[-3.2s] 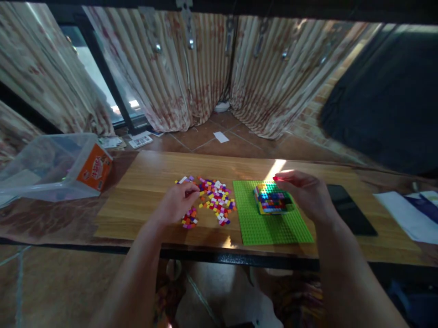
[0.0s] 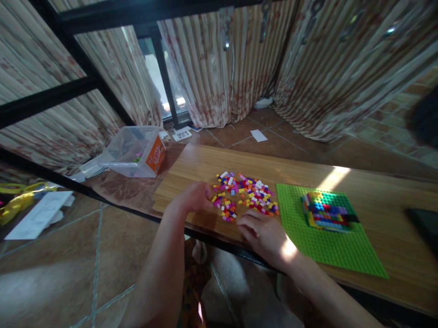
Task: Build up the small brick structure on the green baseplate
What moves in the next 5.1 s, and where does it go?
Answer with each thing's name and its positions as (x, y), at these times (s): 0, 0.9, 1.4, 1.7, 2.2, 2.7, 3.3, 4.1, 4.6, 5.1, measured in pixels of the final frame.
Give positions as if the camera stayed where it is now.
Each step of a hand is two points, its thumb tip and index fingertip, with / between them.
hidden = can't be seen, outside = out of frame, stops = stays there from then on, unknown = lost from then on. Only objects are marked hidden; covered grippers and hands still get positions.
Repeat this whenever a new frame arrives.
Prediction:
small red brick: hidden hidden hidden hidden hidden (271, 192) (265, 193) (327, 197) (324, 205) (325, 206)
right hand: (242, 225)/(237, 229) (271, 200)/(265, 200) (279, 201)/(272, 202) (279, 203)/(273, 203) (284, 202)/(277, 203) (276, 197)/(272, 193) (267, 201)/(262, 192) (335, 203)/(328, 200) (330, 208)/(329, 207) (328, 207)/(327, 202)

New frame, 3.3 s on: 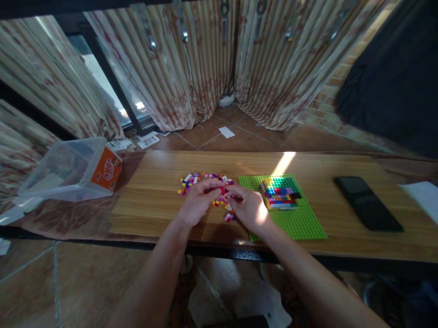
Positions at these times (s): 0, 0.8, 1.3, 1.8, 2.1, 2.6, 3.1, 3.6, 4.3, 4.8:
small red brick: (224, 191) (273, 184) (276, 191) (276, 192) (276, 192) hidden hidden hidden hidden hidden
left hand: (224, 192)/(225, 186) (250, 193)/(249, 193) (247, 191)/(246, 193) (246, 191)/(245, 194) (245, 191)/(244, 194) (217, 177)/(215, 178) (187, 197)/(188, 197) (190, 194)/(192, 193) (190, 191)/(193, 192) (188, 182)/(190, 178)
right hand: (228, 198)/(223, 190) (278, 188)/(274, 187) (280, 192)/(279, 191) (277, 192)/(277, 187) (278, 191)/(279, 187) (290, 182)/(290, 175) (233, 221)/(229, 225) (216, 214)/(212, 217) (216, 212)/(213, 218) (219, 211)/(216, 216)

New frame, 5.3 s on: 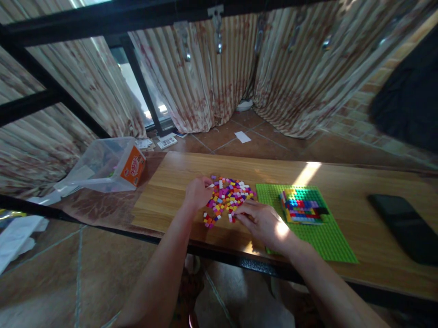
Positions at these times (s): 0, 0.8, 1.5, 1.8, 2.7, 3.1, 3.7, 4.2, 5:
white brick: (211, 185) (254, 200) (321, 211) (320, 211) (318, 208) (319, 213) stops
left hand: (212, 188)/(213, 186) (257, 205)/(257, 200) (318, 237)/(318, 214) (317, 234)/(320, 210) (322, 242)/(318, 208) (297, 220)/(299, 208) (204, 190)/(209, 186) (221, 185)/(223, 180) (222, 187)/(224, 184)
right hand: (239, 216)/(236, 220) (261, 204)/(254, 202) (327, 217)/(325, 217) (321, 218)/(324, 219) (322, 207)/(320, 207) (330, 202)/(327, 200) (316, 195)/(315, 192) (312, 194)/(310, 191) (312, 193)/(310, 191)

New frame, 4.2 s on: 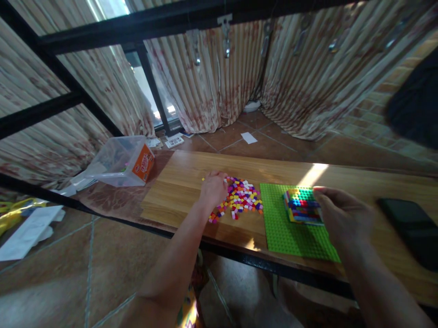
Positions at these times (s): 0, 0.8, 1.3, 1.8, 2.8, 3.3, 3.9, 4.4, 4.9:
white brick: hidden hidden hidden (255, 193) (280, 199) (310, 205) (313, 204) stops
left hand: (225, 183)/(227, 178) (225, 185)/(227, 183) (243, 188)/(245, 183) (257, 198)/(257, 191) (268, 195)/(267, 195) (296, 215)/(299, 207) (304, 220)/(307, 205) (302, 221)/(305, 206) (240, 186)/(241, 180)
right hand: (315, 194)/(313, 191) (315, 193)/(313, 191) (294, 191)/(290, 189) (260, 195)/(256, 188) (288, 203)/(281, 202) (319, 207)/(314, 207) (320, 205)/(319, 204) (322, 203)/(322, 202) (327, 188)/(322, 188)

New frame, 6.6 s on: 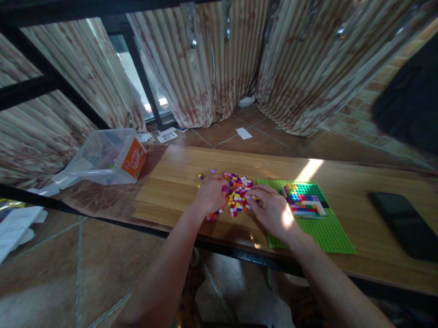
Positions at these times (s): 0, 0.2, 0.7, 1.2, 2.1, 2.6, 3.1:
small purple brick: hidden hidden hidden hidden (252, 192) (257, 189) (311, 176)
left hand: (224, 191)/(229, 191) (223, 192)/(228, 193) (220, 190)/(225, 192) (218, 181)/(221, 178) (229, 178)/(230, 180) (242, 182)/(244, 187) (235, 180)/(234, 182)
right hand: (250, 199)/(245, 196) (249, 200)/(244, 197) (249, 200)/(243, 197) (247, 201)/(242, 199) (251, 197)/(246, 190) (259, 194)/(256, 189) (314, 183)/(309, 173)

